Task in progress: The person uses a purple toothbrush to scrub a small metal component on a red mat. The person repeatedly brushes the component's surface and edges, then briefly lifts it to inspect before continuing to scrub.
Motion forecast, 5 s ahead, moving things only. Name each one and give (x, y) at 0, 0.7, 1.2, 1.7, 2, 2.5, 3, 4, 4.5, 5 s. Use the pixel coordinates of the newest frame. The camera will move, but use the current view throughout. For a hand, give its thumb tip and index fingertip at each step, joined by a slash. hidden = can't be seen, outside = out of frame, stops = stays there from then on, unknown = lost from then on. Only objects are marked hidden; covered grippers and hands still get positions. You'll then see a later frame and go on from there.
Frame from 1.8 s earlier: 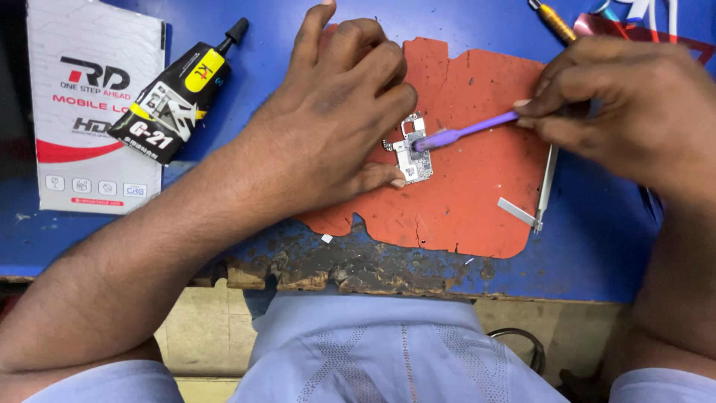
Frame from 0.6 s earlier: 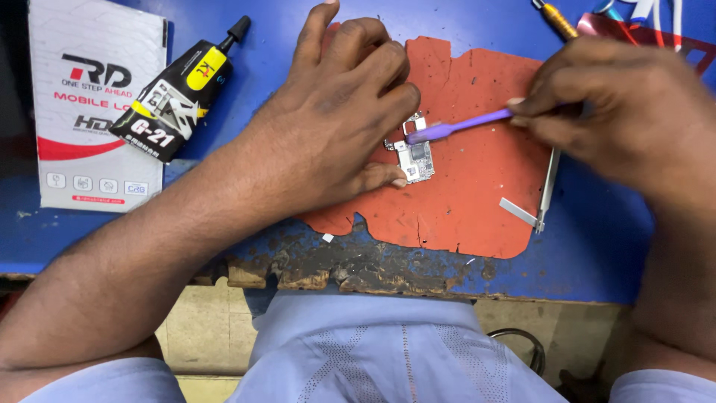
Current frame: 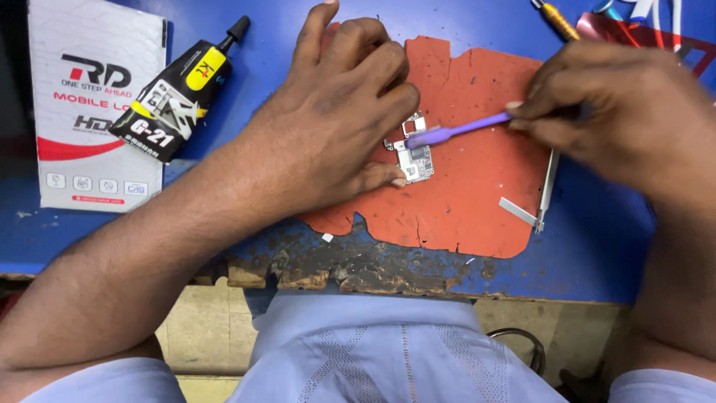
purple toothbrush: (468, 127) (441, 133) (474, 124) (442, 141) (443, 141) (460, 148) (477, 149) (515, 128) (481, 149) (442, 173)
small metal phone circuit board: (413, 152) (412, 152) (412, 152) (414, 155) (413, 155) (410, 151) (410, 151) (420, 166) stops
left hand: (390, 181)/(396, 108) (391, 180)/(392, 112) (393, 182)/(397, 108) (393, 173)/(397, 110) (392, 174)/(393, 111) (387, 188)/(394, 110) (371, 150)/(391, 111) (385, 189)/(429, 128) (391, 182)/(424, 127) (391, 177)/(431, 134)
right hand: (509, 126)/(514, 112) (511, 137)/(506, 120) (515, 124)/(520, 108) (510, 144)/(509, 127) (510, 143)/(505, 124) (527, 143)/(522, 125) (513, 143)/(515, 129) (548, 106)/(569, 85) (517, 120)/(547, 93) (477, 152)/(513, 118)

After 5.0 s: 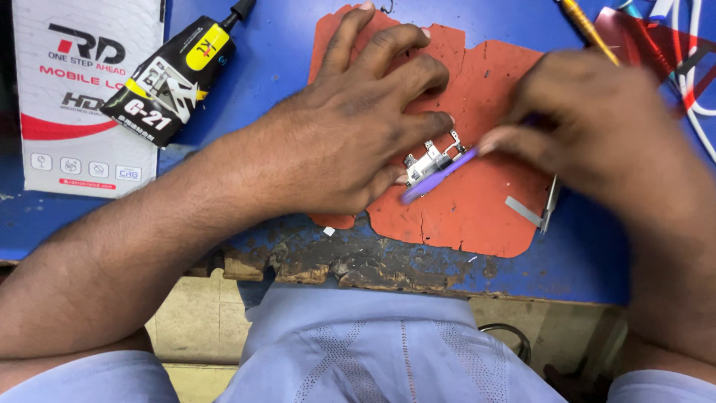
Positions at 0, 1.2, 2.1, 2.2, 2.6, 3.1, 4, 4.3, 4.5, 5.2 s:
purple toothbrush: (450, 169) (474, 159) (485, 136) (453, 163) (462, 158) (468, 152) (486, 140) (481, 139) (450, 165) (468, 141)
left hand: (398, 172)/(442, 128) (397, 176)/(447, 128) (401, 164)/(442, 127) (398, 169)/(442, 127) (410, 157)/(444, 126) (411, 157)/(443, 126) (415, 155)/(445, 126) (410, 148)/(443, 124) (405, 139)/(436, 120) (390, 115)/(420, 95)
right hand: (487, 148)/(526, 115) (507, 139)/(536, 114) (514, 115)/(560, 95) (505, 143)/(549, 115) (504, 141)/(545, 112) (506, 135)/(545, 105) (513, 119)/(557, 95) (510, 120)/(553, 97) (497, 150)/(539, 122) (505, 124)/(546, 101)

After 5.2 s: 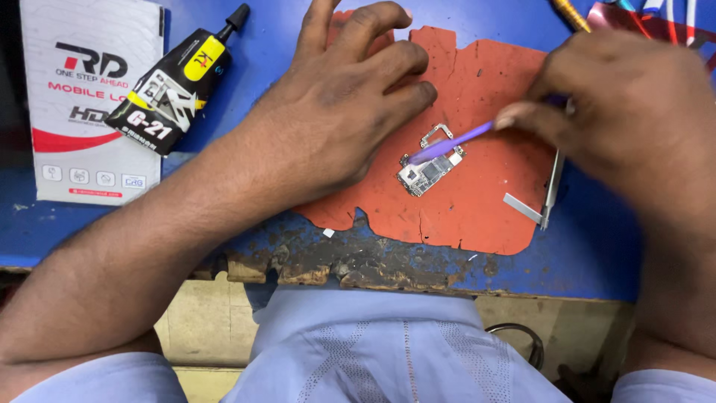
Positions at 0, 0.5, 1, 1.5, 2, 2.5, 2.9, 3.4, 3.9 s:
purple toothbrush: (461, 140) (458, 148) (429, 171) (444, 155) (466, 140) (438, 167) (530, 94) (494, 136) (457, 160)
right hand: (498, 121)/(537, 98) (490, 134)/(530, 105) (483, 155)/(525, 125) (484, 138)/(524, 109) (495, 124)/(540, 101) (495, 151)/(535, 123) (586, 75)/(610, 68) (527, 131)/(551, 94) (499, 151)/(536, 122)

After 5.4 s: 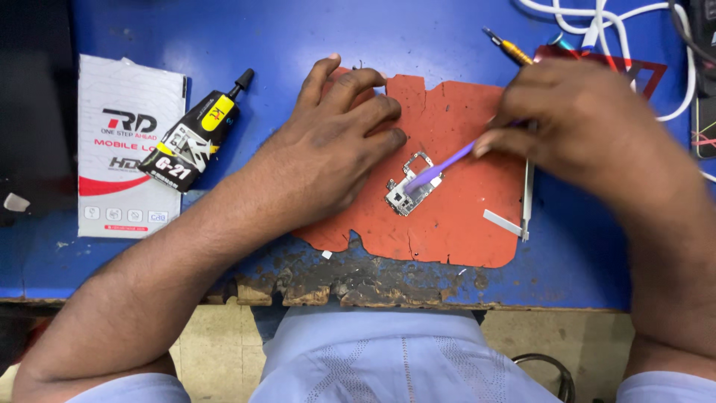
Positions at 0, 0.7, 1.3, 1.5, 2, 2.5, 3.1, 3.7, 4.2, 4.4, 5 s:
purple toothbrush: (450, 162) (477, 148) (431, 177) (455, 153) (420, 191) (445, 163) (452, 164) (459, 169) (422, 192) (435, 170) (433, 170)
right hand: (474, 154)/(502, 123) (512, 138)/(536, 100) (469, 163)/(490, 138) (482, 135)/(509, 113) (457, 176)/(483, 151) (476, 147)/(498, 126) (482, 147)/(505, 128) (479, 152)/(502, 133) (465, 173)/(490, 147) (463, 155)/(487, 133) (463, 160)/(489, 139)

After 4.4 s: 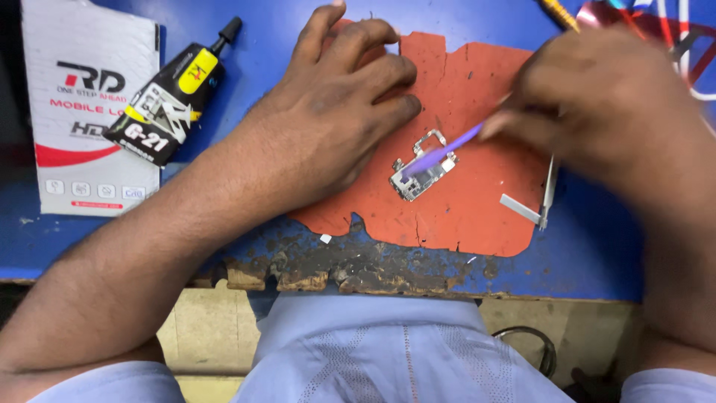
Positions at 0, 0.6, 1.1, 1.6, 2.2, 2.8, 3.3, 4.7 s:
purple toothbrush: (451, 148) (449, 148) (451, 138) (429, 173) (443, 159) (460, 142) (460, 142) (432, 172)
right hand: (485, 132)/(515, 107) (485, 138)/(518, 114) (493, 134)/(522, 107) (473, 162)/(504, 128) (494, 153)/(527, 127) (493, 132)/(527, 101) (495, 138)/(516, 117) (482, 161)/(500, 140)

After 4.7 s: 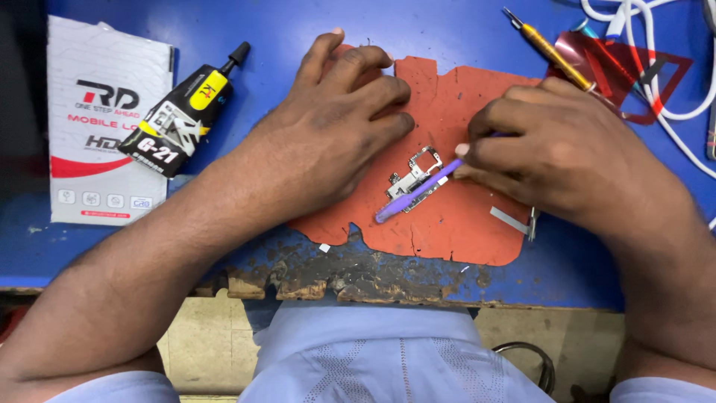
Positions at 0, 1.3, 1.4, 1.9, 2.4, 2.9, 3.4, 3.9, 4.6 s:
purple toothbrush: (428, 185) (465, 150) (440, 172) (474, 156) (455, 181) (458, 159) (474, 144) (444, 178) (470, 162)
right hand: (475, 175)/(492, 156) (500, 140)/(509, 135) (518, 153)/(501, 146) (518, 130)/(516, 132) (522, 157)/(510, 153) (521, 140)/(506, 138) (517, 128)/(526, 125) (507, 145)/(497, 150) (505, 147)/(512, 140)

